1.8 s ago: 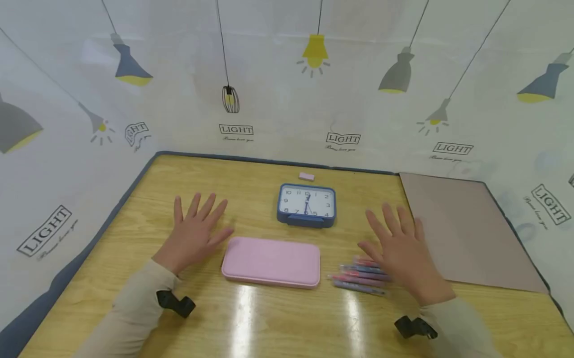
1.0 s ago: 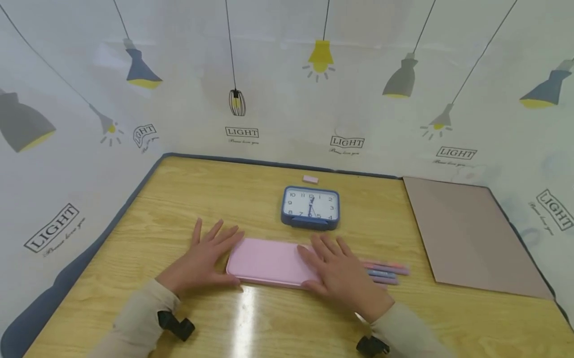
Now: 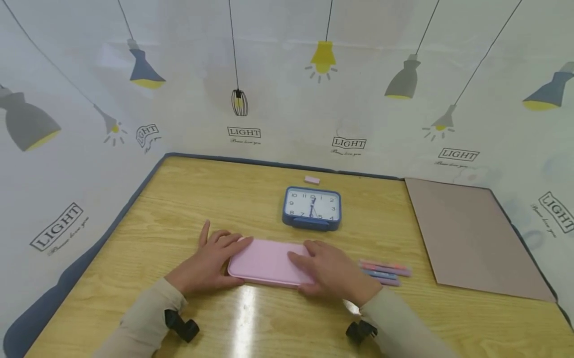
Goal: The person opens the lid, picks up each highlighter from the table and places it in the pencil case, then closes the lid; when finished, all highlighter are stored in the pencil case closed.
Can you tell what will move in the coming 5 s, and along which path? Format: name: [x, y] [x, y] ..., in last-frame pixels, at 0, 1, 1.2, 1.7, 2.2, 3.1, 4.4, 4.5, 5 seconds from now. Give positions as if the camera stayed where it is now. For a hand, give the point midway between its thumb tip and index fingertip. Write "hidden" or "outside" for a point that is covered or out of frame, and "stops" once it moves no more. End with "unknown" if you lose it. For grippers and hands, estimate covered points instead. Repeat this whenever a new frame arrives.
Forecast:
pink pencil case: [275, 263] [276, 264] [277, 262] [279, 253] stops
orange highlighter: [382, 264] [382, 264] [382, 264] [382, 264] [382, 264] [382, 264] [379, 265] [379, 265] [376, 252]
left hand: [252, 255] [245, 244] stops
right hand: [293, 265] [300, 251] [304, 242] [314, 218] [320, 218] [381, 244] [383, 259] [383, 259] [378, 249]

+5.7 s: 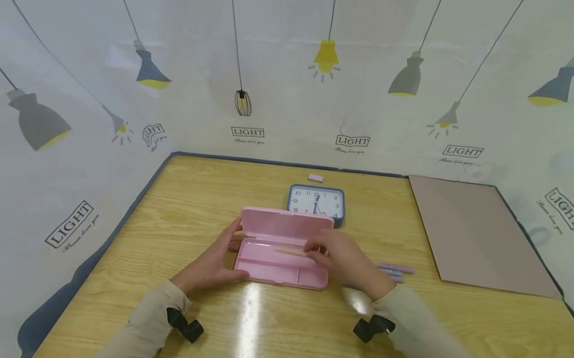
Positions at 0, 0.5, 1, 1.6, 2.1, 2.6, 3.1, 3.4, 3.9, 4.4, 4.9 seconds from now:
orange highlighter: [297, 253] [286, 260] stops
pink and purple highlighter: [392, 266] [392, 266] [392, 266] [392, 266] [392, 266] [392, 266] [384, 265] [385, 264] [385, 261] [371, 256] [322, 248]
right hand: [306, 251] [291, 257] [293, 257] [320, 243] [376, 245] [383, 255] [383, 259] [382, 260] [382, 258] [368, 253] [323, 247]

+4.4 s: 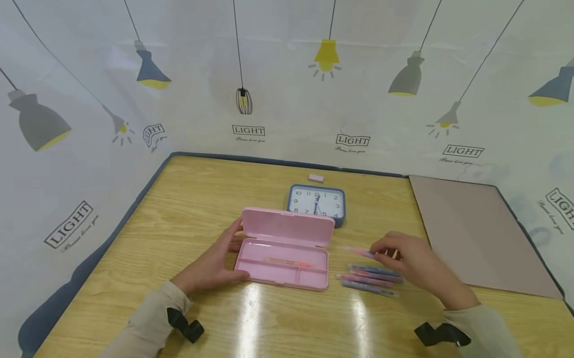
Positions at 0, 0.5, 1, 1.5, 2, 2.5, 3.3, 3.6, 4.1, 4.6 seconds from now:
pink and purple highlighter: [371, 256] [323, 249] [298, 260] [296, 260] stops
right hand: [368, 253] [323, 247] [295, 253] [294, 253] [294, 254] [315, 250] [378, 255] [381, 259] [378, 261] [376, 263]

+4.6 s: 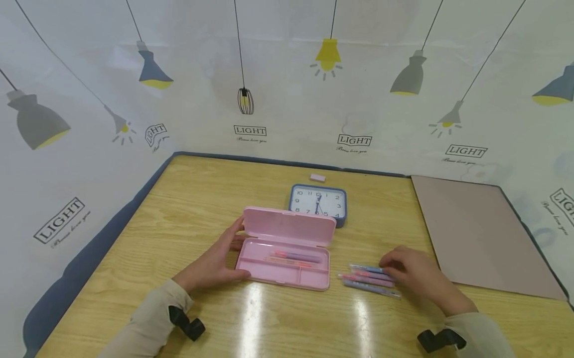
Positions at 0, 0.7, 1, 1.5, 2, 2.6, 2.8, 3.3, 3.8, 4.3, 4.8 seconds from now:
blue highlighter: [376, 270] [376, 266] [376, 263] [357, 255] [327, 255] [296, 260] [294, 258] [294, 256] stops
right hand: [378, 263] [379, 262] [379, 259] [362, 254] [332, 253] [302, 257] [300, 255] [301, 254] [302, 256] [339, 256] [376, 259]

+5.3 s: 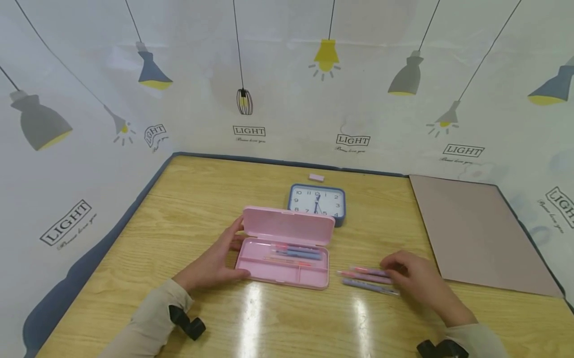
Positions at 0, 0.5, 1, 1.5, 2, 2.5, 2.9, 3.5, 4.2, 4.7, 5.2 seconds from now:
coral and purple highlighter: [376, 271] [375, 271] [374, 269] [350, 258] [301, 254] [293, 251] [292, 250] [297, 252] stops
right hand: [379, 264] [377, 267] [377, 265] [350, 254] [310, 255] [297, 253] [297, 253] [308, 251] [356, 258] [367, 269] [364, 272]

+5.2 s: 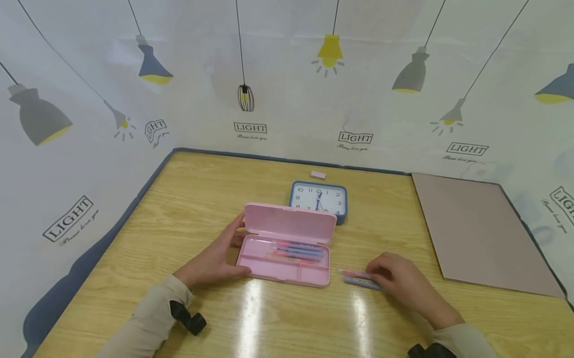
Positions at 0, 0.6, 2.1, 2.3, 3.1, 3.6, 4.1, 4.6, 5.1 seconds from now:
pink highlighter: [364, 275] [363, 273] [269, 263] [265, 268] [263, 271] [269, 271] stops
right hand: [365, 271] [364, 270] [279, 260] [274, 262] [269, 266] [290, 258] [338, 260] [369, 276] [370, 281]

